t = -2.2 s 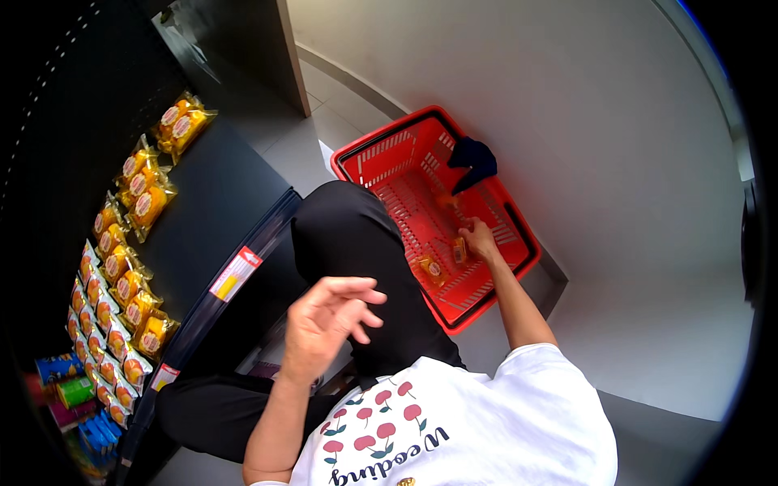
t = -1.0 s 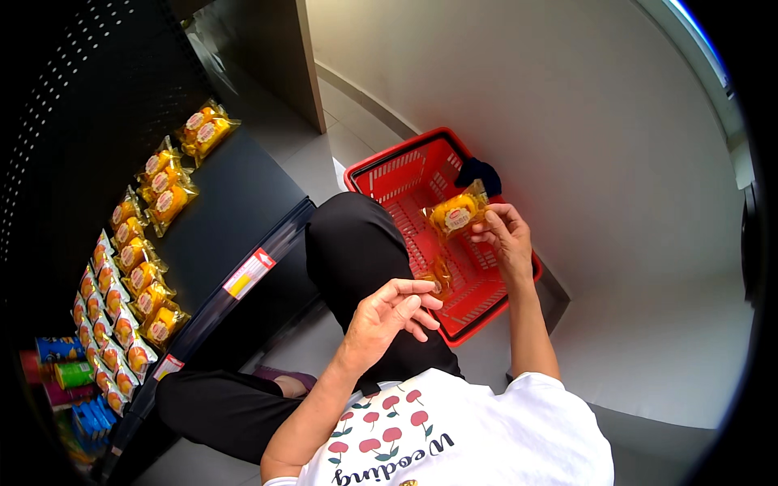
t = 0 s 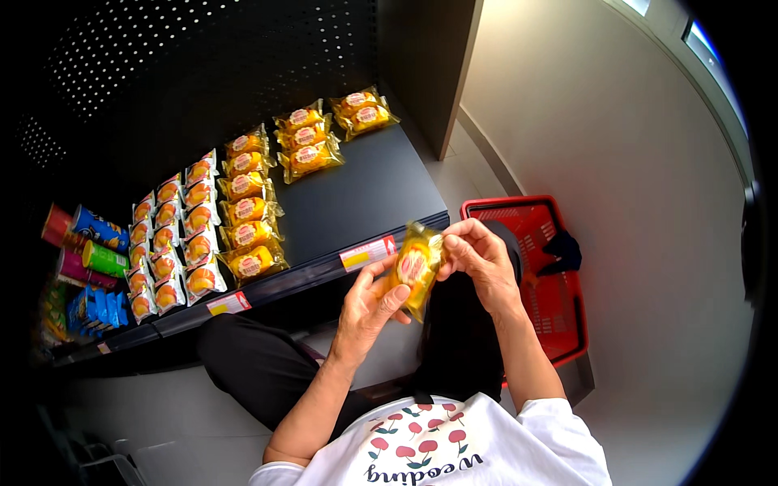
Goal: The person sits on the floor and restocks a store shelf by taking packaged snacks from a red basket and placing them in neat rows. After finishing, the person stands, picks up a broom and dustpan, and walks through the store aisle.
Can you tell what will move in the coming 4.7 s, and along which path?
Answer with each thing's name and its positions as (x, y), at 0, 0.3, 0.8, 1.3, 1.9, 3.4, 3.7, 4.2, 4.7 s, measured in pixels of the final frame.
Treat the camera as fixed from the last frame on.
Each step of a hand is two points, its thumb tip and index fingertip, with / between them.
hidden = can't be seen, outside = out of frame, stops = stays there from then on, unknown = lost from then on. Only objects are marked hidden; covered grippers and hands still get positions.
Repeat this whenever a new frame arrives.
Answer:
yellow wrapped bread packet: (415, 269) (389, 203) (376, 143) stops
yellow wrapped bread packet: hidden hidden hidden hidden hidden (545, 281) (489, 277) (396, 298) (391, 338)
left hand: (404, 285)/(398, 262) (367, 230)/(341, 207) (370, 162)/(358, 156) (372, 152)/(353, 148) (396, 192)/(389, 174) (427, 310)/(430, 301) (460, 331)/(445, 290) (383, 304)/(392, 290) (387, 320)/(393, 308)
right hand: (452, 237)/(445, 237) (432, 196)/(433, 196) (412, 146)/(413, 146) (405, 139)/(406, 139) (441, 125)/(438, 127) (555, 285)/(542, 262) (492, 302)/(495, 247) (407, 327)/(413, 272) (400, 304)/(390, 284)

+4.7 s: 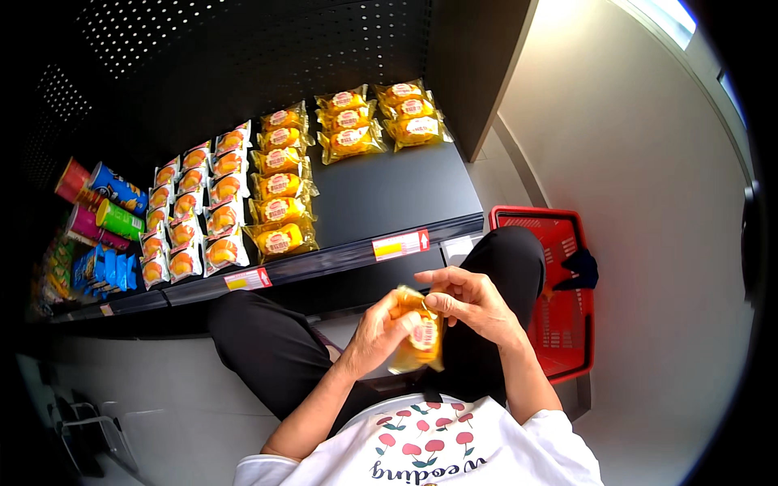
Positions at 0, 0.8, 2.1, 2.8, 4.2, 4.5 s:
yellow wrapped bread packet: (417, 332) (366, 165) (355, 164) stops
yellow wrapped bread packet: hidden hidden hidden (537, 294) (522, 260) (510, 264)
left hand: (414, 314)/(420, 303) (360, 195)/(353, 184) (368, 209)/(360, 188) (510, 340)/(513, 341) (512, 337)/(514, 345) (514, 339)/(518, 345)
right hand: (430, 299)/(421, 278) (399, 167)/(405, 168) (437, 168)/(435, 162) (536, 305)/(539, 304) (514, 263)/(532, 258) (501, 273)/(514, 268)

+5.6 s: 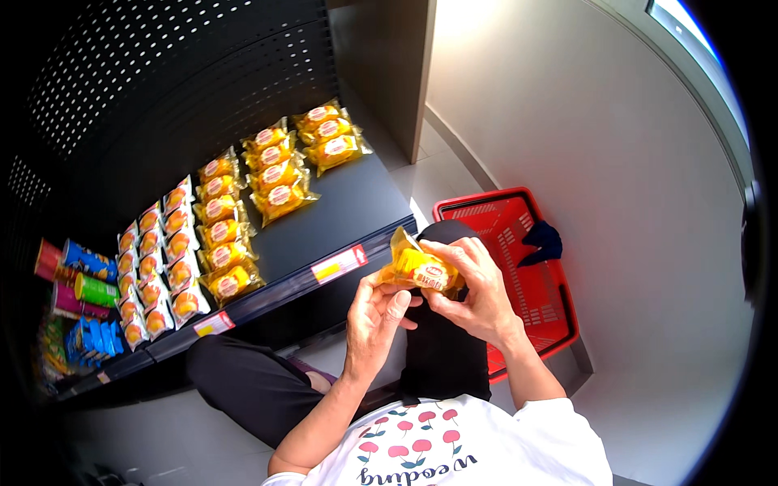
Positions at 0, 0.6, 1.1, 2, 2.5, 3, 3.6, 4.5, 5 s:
yellow wrapped bread packet: (422, 270) (353, 259) (354, 178) (348, 170) stops
yellow wrapped bread packet: (454, 260) (454, 260) (454, 260) (454, 260) (454, 260) (454, 260) (502, 269) (390, 300) (353, 330)
left hand: (406, 295)/(396, 271) (340, 270)/(330, 259) (339, 203)/(320, 197) (351, 199)/(327, 183) (350, 291)/(351, 277) (357, 303)/(360, 292) (370, 307)/(374, 299) (371, 302)/(369, 284) (351, 309)/(349, 295)
right hand: (432, 294)/(429, 245) (391, 268)/(402, 230) (384, 168)/(388, 168) (390, 152)/(389, 151) (489, 268)/(486, 263) (446, 267)/(446, 243) (495, 279)/(505, 265) (410, 330)/(411, 295) (371, 324)/(366, 284)

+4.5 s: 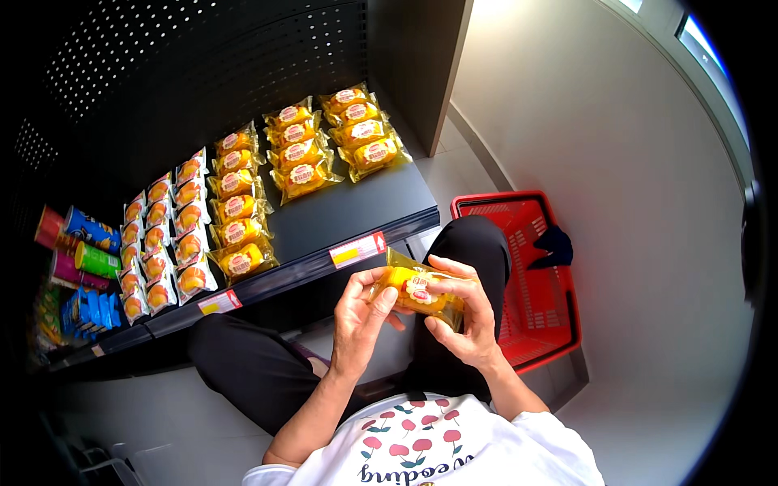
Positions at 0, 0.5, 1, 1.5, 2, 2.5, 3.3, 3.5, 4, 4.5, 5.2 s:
yellow wrapped bread packet: (416, 289) (369, 318) (342, 241) (311, 205) stops
yellow wrapped bread packet: hidden hidden hidden hidden hidden hidden hidden hidden (504, 292) (515, 281) (382, 299)
left hand: (392, 290)/(389, 272) (369, 296)/(367, 281) (322, 287)/(316, 273) (314, 240)/(299, 226) (313, 227)/(293, 216) (332, 249)/(324, 228) (432, 315)/(436, 311) (429, 320)/(432, 313) (417, 321)/(421, 317) (459, 341)/(436, 283) (369, 315)/(377, 304)
right hand: (428, 322)/(434, 287) (389, 313)/(385, 271) (369, 234)/(379, 220) (336, 209)/(356, 202) (335, 210)/(351, 203) (400, 205)/(398, 193) (465, 331)/(473, 317) (465, 326)/(470, 319) (507, 291)/(511, 279) (525, 286)/(523, 247) (422, 287)/(419, 284)

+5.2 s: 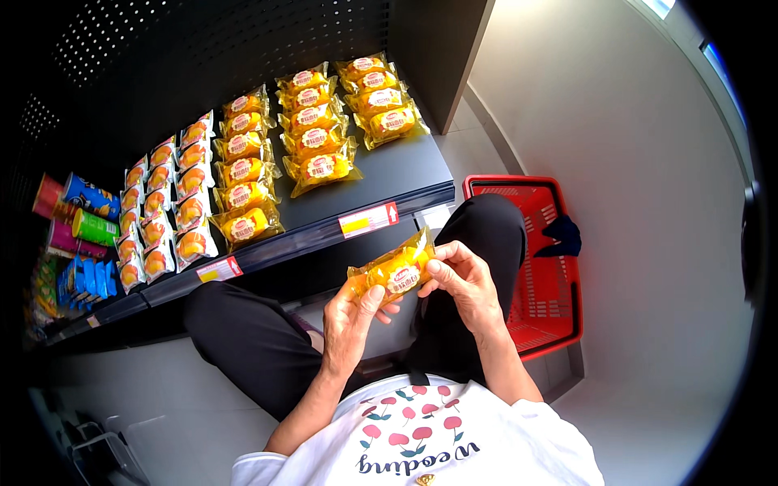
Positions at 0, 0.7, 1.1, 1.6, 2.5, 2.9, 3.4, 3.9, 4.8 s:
yellow wrapped bread packet: (395, 272) (344, 224) (330, 200) stops
red shopping basket: (531, 267) (531, 267) (531, 267) (531, 267) (531, 267) (531, 267) (508, 267) (528, 266) (537, 226)
dark blue cloth: (560, 236) (560, 236) (560, 236) (560, 236) (560, 236) (560, 236) (550, 236) (536, 280) hidden
left hand: (378, 289)/(386, 278) (316, 248)/(307, 248) (305, 226)/(299, 218) (308, 224)/(301, 216) (328, 256)/(330, 249) (350, 276)/(353, 268) (368, 295)/(369, 289) (393, 294)/(391, 288) (383, 293)/(383, 293)
right hand: (435, 263)/(431, 260) (380, 218)/(392, 217) (366, 205)/(373, 194) (366, 205)/(373, 192) (516, 249)/(519, 238) (563, 259)/(582, 245) (557, 233)/(562, 231) (559, 277)/(550, 270) (456, 263)/(456, 261)

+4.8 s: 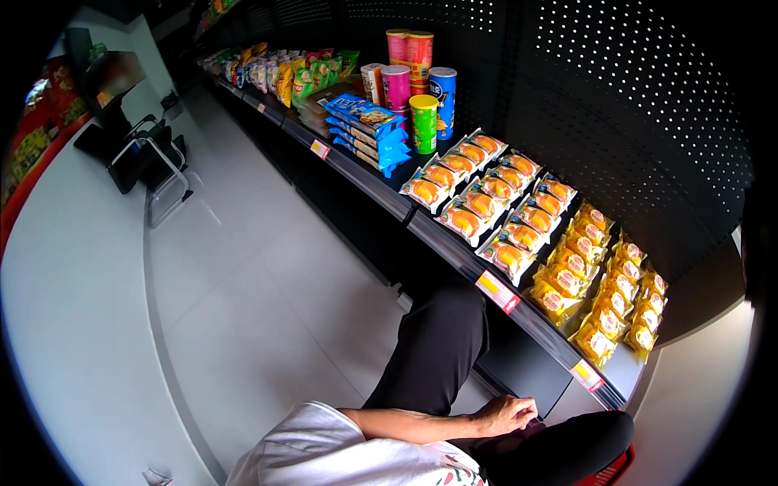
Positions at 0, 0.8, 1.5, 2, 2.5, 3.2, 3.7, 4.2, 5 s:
red shopping basket: (611, 468) (612, 472) outside outside outside outside outside outside outside
left hand: (533, 415)/(531, 415) (529, 416)/(524, 418) (523, 415)/(523, 418) (518, 414)/(516, 418) (518, 416)/(515, 419) (518, 424)/(515, 427) (516, 437)/(514, 441) (502, 435)/(500, 437) (450, 441)/(446, 435)
right hand: (547, 441)/(546, 440) (548, 440)/(544, 441) (542, 481)/(534, 478) outside outside outside outside outside outside

